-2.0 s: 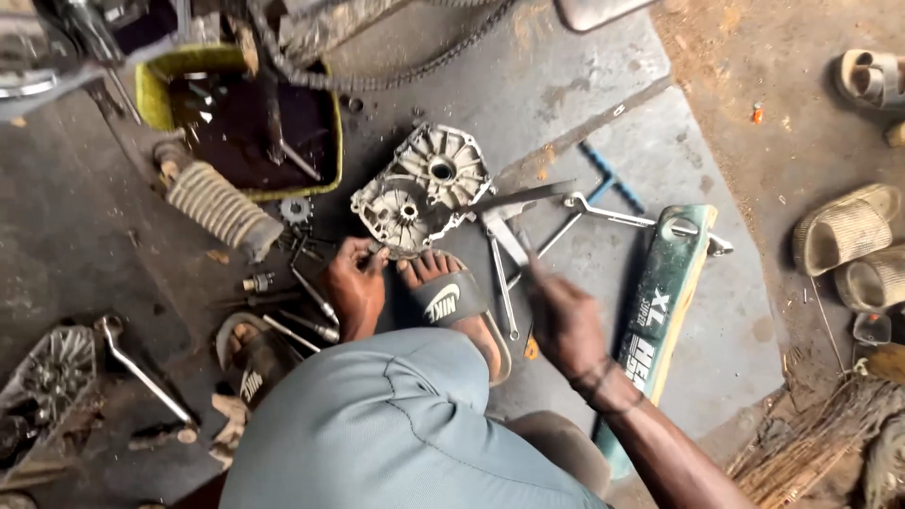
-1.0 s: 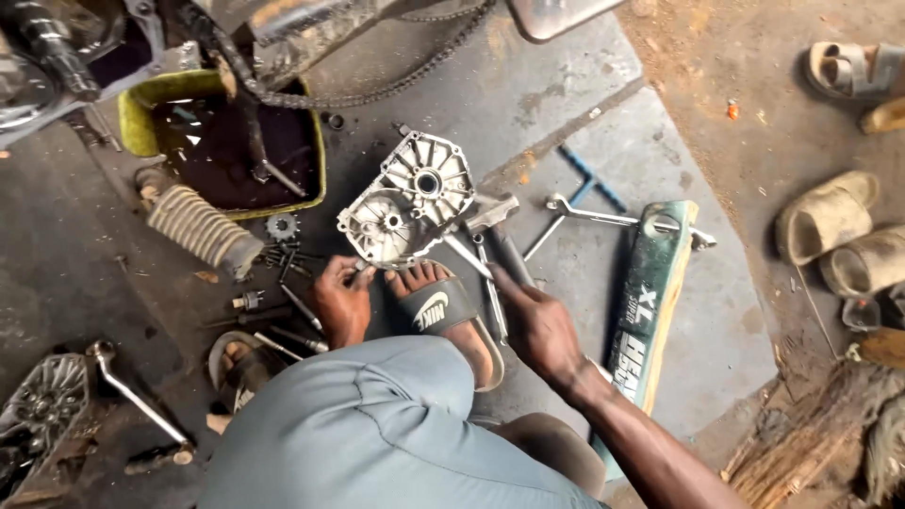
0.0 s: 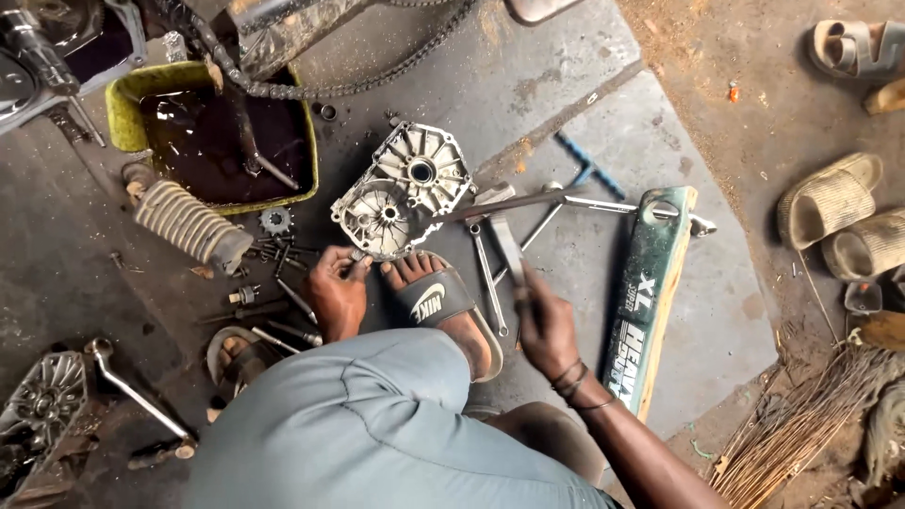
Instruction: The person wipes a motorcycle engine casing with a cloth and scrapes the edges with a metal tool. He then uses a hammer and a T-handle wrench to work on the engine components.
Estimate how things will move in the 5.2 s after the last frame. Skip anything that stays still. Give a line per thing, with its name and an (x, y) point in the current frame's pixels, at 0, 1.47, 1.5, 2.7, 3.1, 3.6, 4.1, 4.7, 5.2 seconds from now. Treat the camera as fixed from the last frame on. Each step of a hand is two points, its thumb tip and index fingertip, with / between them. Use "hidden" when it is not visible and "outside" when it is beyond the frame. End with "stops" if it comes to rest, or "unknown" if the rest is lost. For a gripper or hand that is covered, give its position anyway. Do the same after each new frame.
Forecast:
silver T-handle socket wrench: (515, 271) (588, 274) stops
right hand: (522, 298)/(521, 265) (388, 258)/(384, 246) (389, 259)/(384, 246) (413, 258)/(402, 244) (449, 260)/(446, 253) (410, 259)/(411, 241) (423, 253)/(420, 244) (418, 257)/(415, 239) (420, 260)/(412, 247)

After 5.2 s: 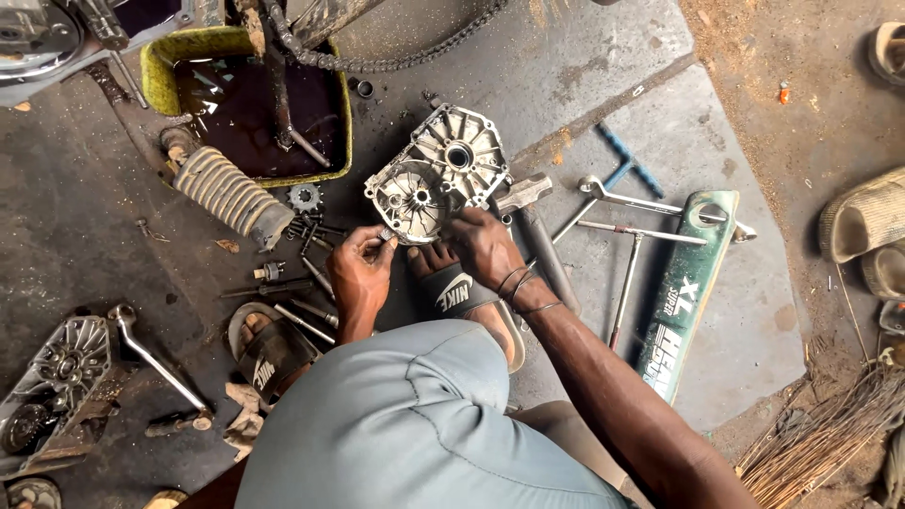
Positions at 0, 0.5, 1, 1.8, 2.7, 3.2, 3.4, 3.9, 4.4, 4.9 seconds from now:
silver T-handle socket wrench: (628, 274) (628, 274) (628, 274) (627, 289) (547, 264) (538, 259) (573, 250) (538, 269) (554, 276) (548, 268)
right hand: (452, 245)/(444, 232) (411, 243)/(415, 221) (414, 230)/(405, 219) (609, 310)/(616, 298) (546, 266)/(542, 227) (545, 271)/(522, 231) (568, 255)/(557, 216) (547, 281)/(530, 242) (551, 287)/(535, 250) (549, 292)/(538, 246)

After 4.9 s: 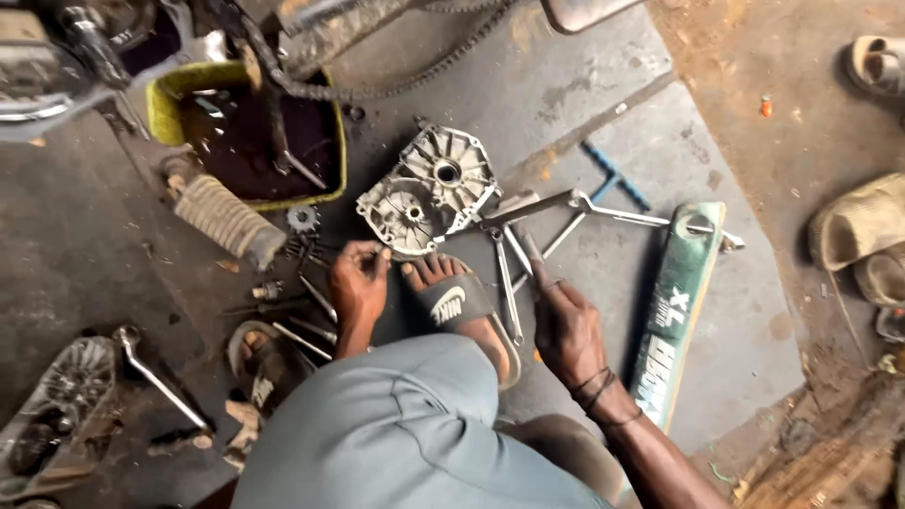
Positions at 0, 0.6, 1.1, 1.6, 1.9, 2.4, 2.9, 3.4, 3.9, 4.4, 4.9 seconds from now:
silver T-handle socket wrench: (537, 286) (485, 266) (476, 268) (486, 271) (478, 280) (483, 272) (478, 275) (486, 269) (564, 276) (626, 293) (617, 297)
orange flat metal scraper blade: (541, 347) (541, 347) (541, 347) (541, 347) (541, 347) (541, 347) (541, 347) (541, 347) (541, 347) (541, 347) (544, 318)
right hand: (542, 310)/(528, 265) (494, 288)/(478, 246) (502, 281)/(487, 240) (498, 291)/(474, 248) (495, 301)/(468, 260) (496, 296)/(477, 255) (494, 290)/(474, 248) (493, 297)/(470, 251) (562, 285)/(566, 258) (608, 318)/(618, 296) (546, 333)/(568, 310)

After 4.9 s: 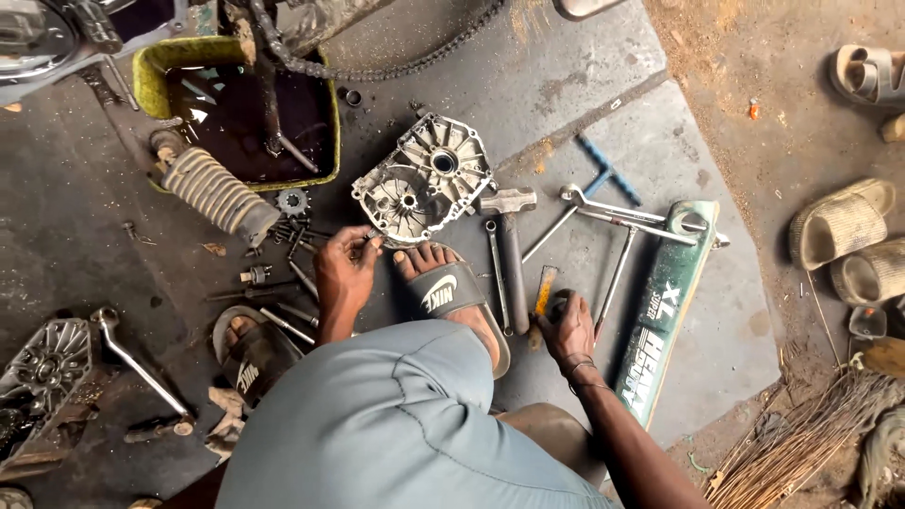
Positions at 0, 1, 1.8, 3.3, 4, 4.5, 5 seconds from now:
orange flat metal scraper blade: (543, 301) (364, 163) (394, 244) (442, 189) (455, 191) (471, 218) (429, 258)
silver ribbed engine casing half: (423, 178) (382, 165) (373, 175) (373, 171) (378, 176) (372, 179) (368, 181)
right hand: (537, 318)/(560, 296) (403, 180)/(407, 188) (436, 243)/(437, 245) (458, 205)/(461, 211) (464, 207)/(468, 218) (491, 230)/(500, 216) (463, 249)/(446, 213)

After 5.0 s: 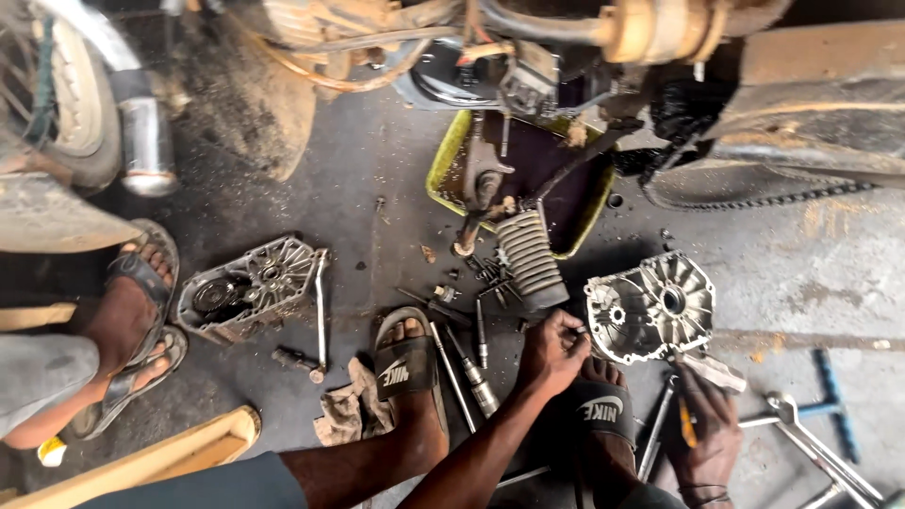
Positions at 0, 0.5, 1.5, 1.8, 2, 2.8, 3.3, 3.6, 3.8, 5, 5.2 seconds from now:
orange flat metal scraper blade: (684, 413) (706, 414) (682, 411) (674, 411) (670, 410) (666, 412) (671, 405) (674, 392) (681, 397) (667, 403) (676, 409)
left hand: (587, 336)/(577, 325) (590, 340)/(579, 325) (603, 338)/(587, 320) (601, 336)/(586, 321) (599, 343)/(586, 330) (589, 356)/(577, 342) (559, 343)/(553, 333) (411, 234)/(405, 233) (402, 120)/(375, 116) (478, 281)/(471, 288) (569, 332)/(551, 332)
right hand: (675, 405)/(679, 365) (688, 390)/(694, 361) (675, 371)/(678, 353) (672, 373)/(677, 351) (664, 411)/(675, 365) (672, 403)/(679, 364) (676, 389)/(679, 355) (675, 381)/(685, 343) (675, 386)/(690, 343) (672, 390)/(683, 351) (673, 390)/(685, 358)

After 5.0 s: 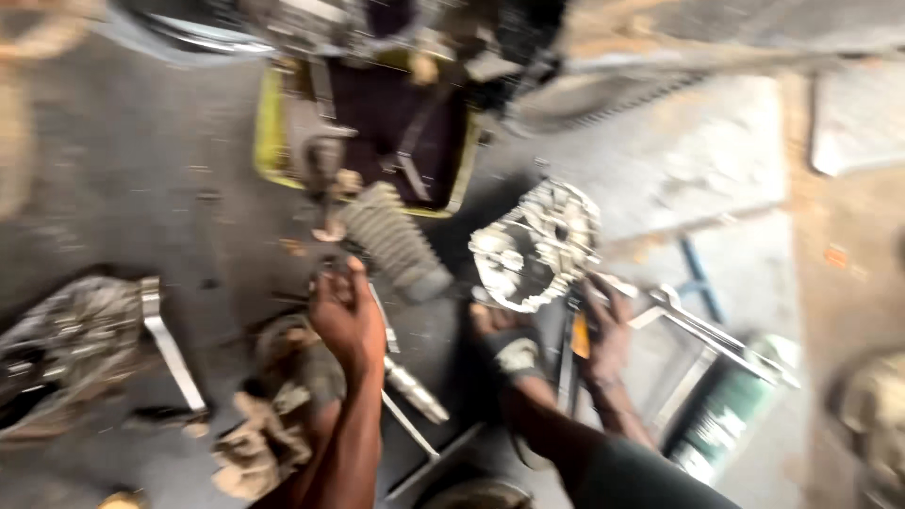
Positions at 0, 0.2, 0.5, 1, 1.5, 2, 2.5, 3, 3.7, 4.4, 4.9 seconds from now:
orange flat metal scraper blade: (580, 331) (588, 335) (598, 328) (611, 300) (617, 309) (623, 307) (611, 312) (618, 313) (621, 315) (615, 317) (654, 316)
left hand: (365, 269)/(360, 277) (475, 293)/(458, 296) (516, 302)/(473, 274) (512, 303)/(483, 279) (513, 301)/(487, 287) stops
right hand: (581, 316)/(584, 277) (582, 317)/(587, 284) (587, 307)/(592, 277) (604, 287)/(605, 263) (610, 283)/(602, 264) (613, 285)/(603, 271) (600, 292)/(598, 268) (615, 302)/(601, 272) (619, 294)/(608, 269) (615, 306)/(604, 275) (632, 290)/(625, 266)

